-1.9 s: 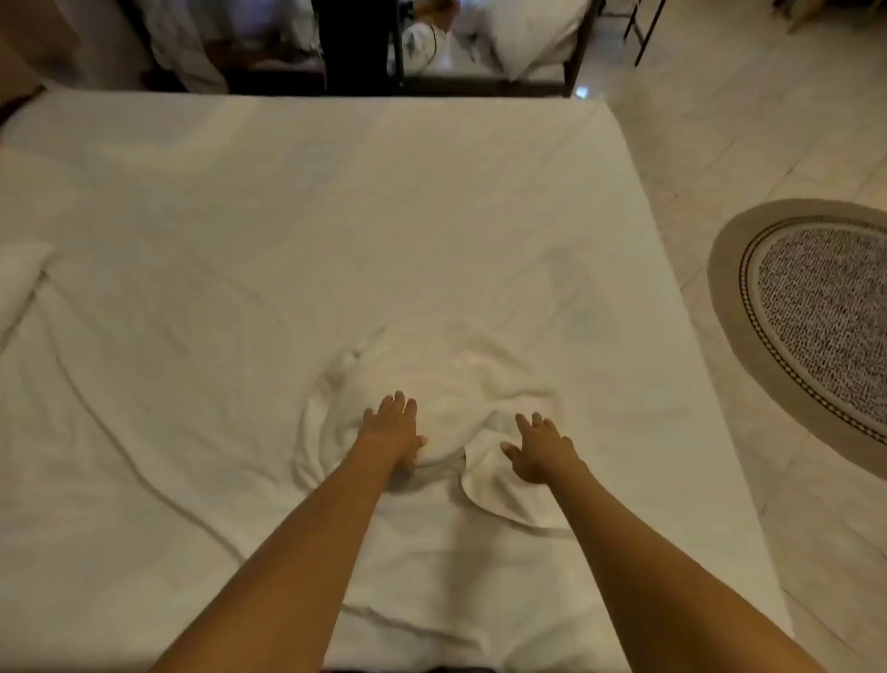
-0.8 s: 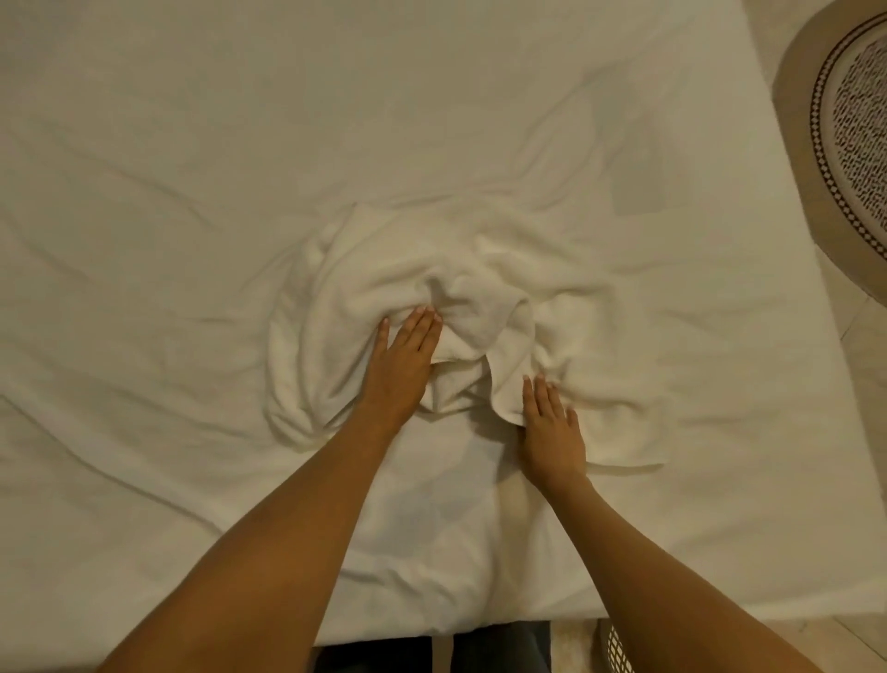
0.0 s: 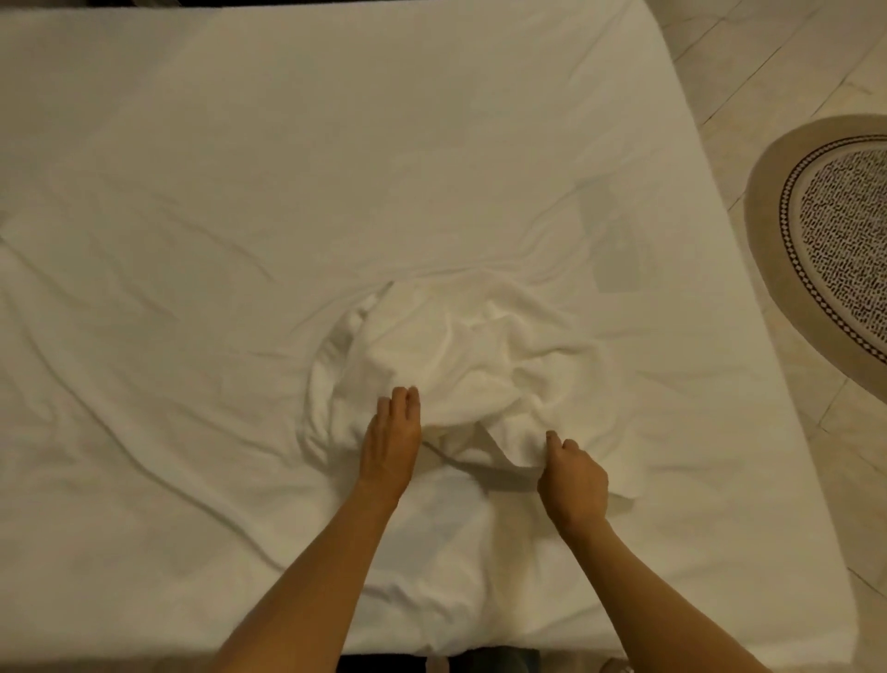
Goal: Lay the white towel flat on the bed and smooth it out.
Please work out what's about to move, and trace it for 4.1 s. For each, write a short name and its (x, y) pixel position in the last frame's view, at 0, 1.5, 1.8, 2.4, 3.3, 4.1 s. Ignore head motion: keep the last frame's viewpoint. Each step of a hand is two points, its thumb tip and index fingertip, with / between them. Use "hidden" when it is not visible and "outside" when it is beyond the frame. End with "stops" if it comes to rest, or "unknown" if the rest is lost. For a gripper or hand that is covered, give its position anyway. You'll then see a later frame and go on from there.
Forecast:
white towel with red tag: (464, 372) (412, 82) outside (377, 147) (392, 242) (407, 269)
left hand: (392, 449)/(405, 413) outside unknown
right hand: (562, 478)/(552, 454) outside unknown

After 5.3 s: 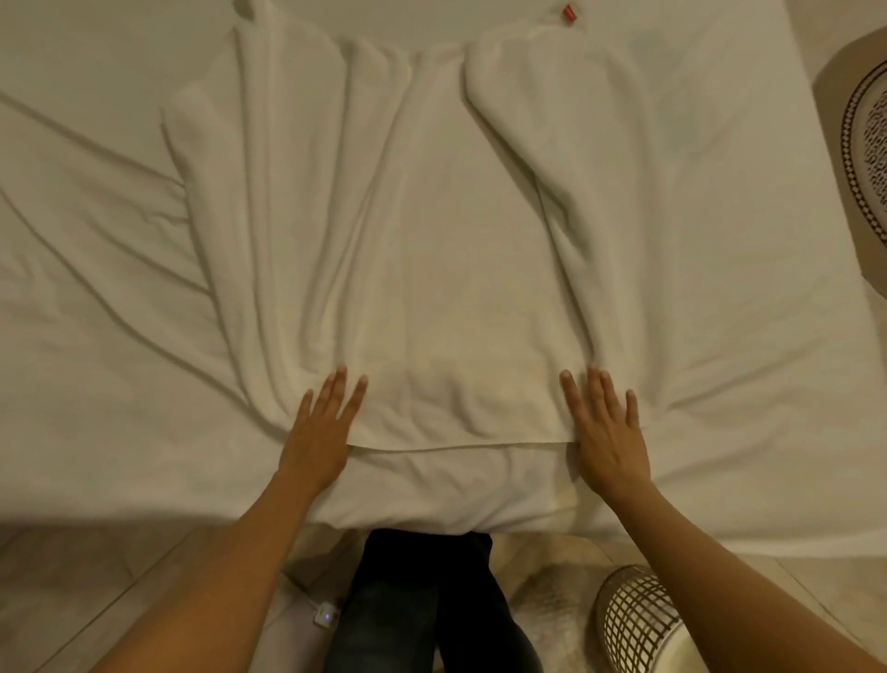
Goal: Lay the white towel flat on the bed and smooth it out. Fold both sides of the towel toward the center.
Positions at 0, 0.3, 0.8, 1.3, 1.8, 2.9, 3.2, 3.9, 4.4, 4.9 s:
white towel with red tag: (432, 239) (430, 249) (414, 236) (414, 236) (414, 236) (476, 218) (477, 228) (490, 207) (584, 195) (585, 198)
left hand: (337, 440)/(352, 379) (343, 453)/(346, 401) (406, 303)/(399, 262) (515, 159)/(504, 126) (577, 143)/(549, 112) (584, 60)/(598, 23) (553, 41)/(581, 6) (550, 3)/outside (695, 54)/(687, 20) (688, 68)/(681, 35)
right hand: (585, 433)/(574, 370) (573, 444)/(578, 386) (619, 348)/(634, 308) (658, 223)/(677, 196) (640, 164)/(668, 149) (622, 75)/(626, 66) (614, 77)/(625, 64) (631, 76)/(632, 61) (713, 82)/(730, 56) (710, 93)/(731, 69)

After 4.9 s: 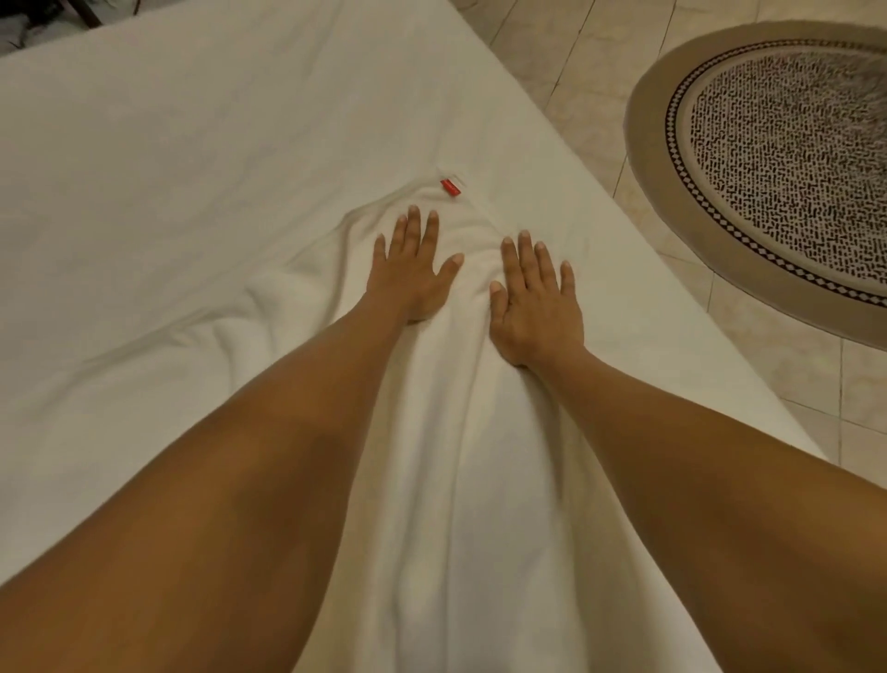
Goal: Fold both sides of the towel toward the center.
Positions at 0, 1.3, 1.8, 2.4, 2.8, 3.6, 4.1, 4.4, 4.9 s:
white towel with red tag: (388, 513) (388, 513) outside outside outside outside outside outside outside
left hand: (456, 255)/(427, 212) (586, 610)/(509, 523) (468, 618)/(462, 525) outside/(107, 582) outside/(280, 580) (310, 619)/(311, 597) (483, 544)/(494, 519) (722, 521)/(746, 507) (759, 547)/(699, 453)
right hand: (501, 283)/(514, 239) outside outside outside outside outside outside outside outside

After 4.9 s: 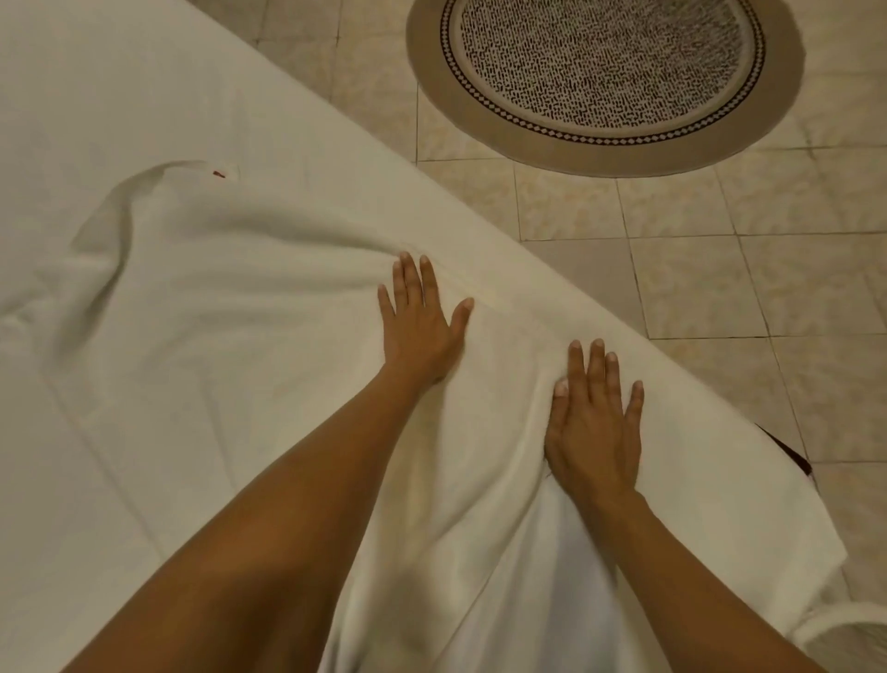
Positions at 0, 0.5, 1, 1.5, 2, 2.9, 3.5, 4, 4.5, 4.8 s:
white towel with red tag: (222, 444) (218, 465) (227, 491) (233, 474) (88, 465) (193, 418) (206, 387) outside stops
left hand: (465, 300)/(420, 260) (506, 379)/(469, 322) (541, 407)/(505, 341) (512, 382)/(504, 323) (378, 309)/(365, 265) (221, 176)/(223, 154) (277, 170)/(241, 143) (295, 218)/(276, 186) (233, 357)/(206, 316) (65, 563)/(32, 514)
right hand: (565, 387)/(578, 344) (573, 370)/(588, 378) (605, 376)/(633, 368) (601, 387)/(618, 345) (487, 315)/(509, 267) (368, 314)/(387, 268) (371, 316)/(391, 272) (370, 314)/(388, 268) (350, 363)/(370, 318) (223, 552)/(246, 487)

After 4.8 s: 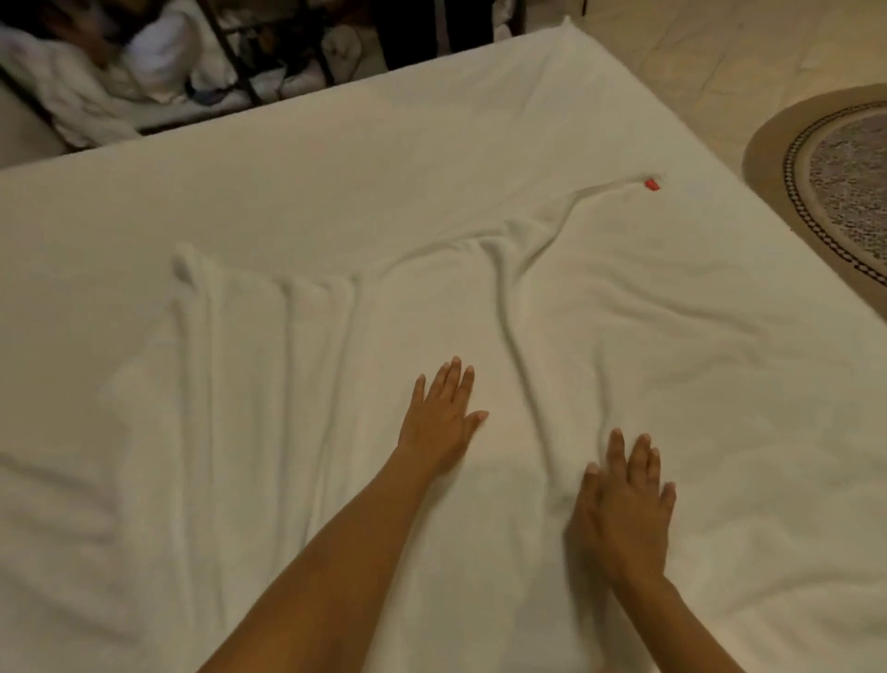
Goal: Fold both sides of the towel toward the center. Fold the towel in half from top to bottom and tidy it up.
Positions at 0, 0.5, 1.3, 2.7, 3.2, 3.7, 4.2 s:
white towel with red tag: (464, 472) (464, 472) (407, 518) (493, 463) (502, 444) (495, 461) (413, 487)
left hand: (482, 407)/(468, 365) (195, 603)/(205, 556) (118, 539)/(147, 483) (219, 430)/(219, 388) (245, 428)/(246, 399) (140, 477)/(164, 439) outside
right hand: (595, 467)/(618, 432) outside/(330, 624) outside/(230, 638) (322, 472)/(334, 422) (310, 445)/(320, 405) (287, 499)/(268, 451) outside

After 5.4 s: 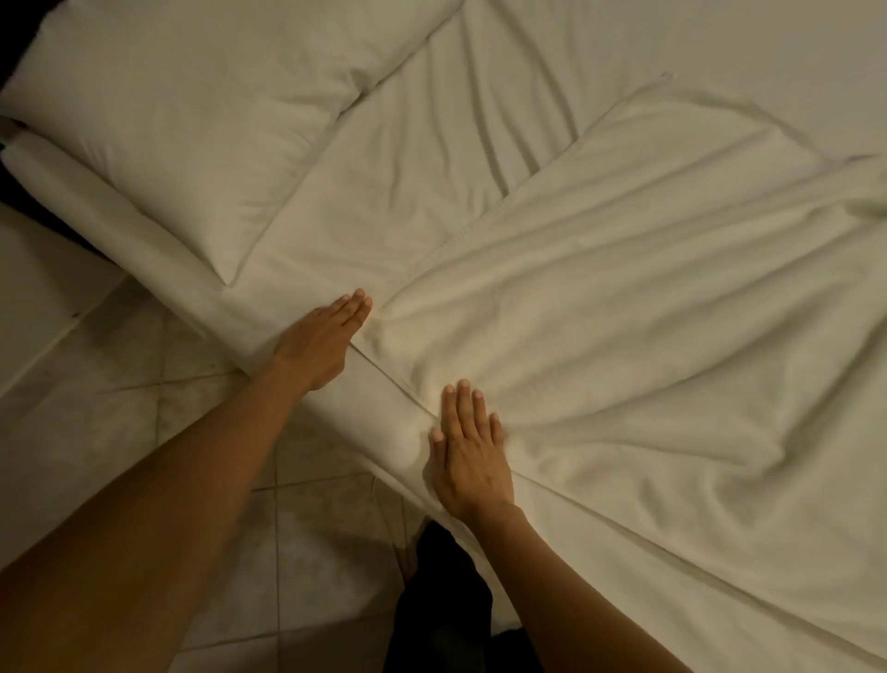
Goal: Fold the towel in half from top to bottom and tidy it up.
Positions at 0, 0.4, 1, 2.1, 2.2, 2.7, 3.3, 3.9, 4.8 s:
white towel with red tag: (707, 368) (716, 382) (716, 382) (681, 325) (681, 322) (678, 291) (633, 227) (646, 188) (627, 229)
left hand: (336, 334)/(367, 287) (467, 273)/(458, 244) (600, 181)/(588, 147) (593, 177)/(585, 145) (596, 169)/(589, 141) (584, 126)/(579, 122) (533, 94)/(518, 76) (534, 95)/(514, 82) (478, 249)/(470, 227)
right hand: (440, 425)/(454, 383) (570, 291)/(587, 261) (672, 121)/(689, 91) (659, 89)/(669, 75) (664, 87)/(671, 79) (686, 55)/(679, 61) (572, 38)/(580, 8) (558, 50)/(544, 24) (567, 60)/(560, 64)

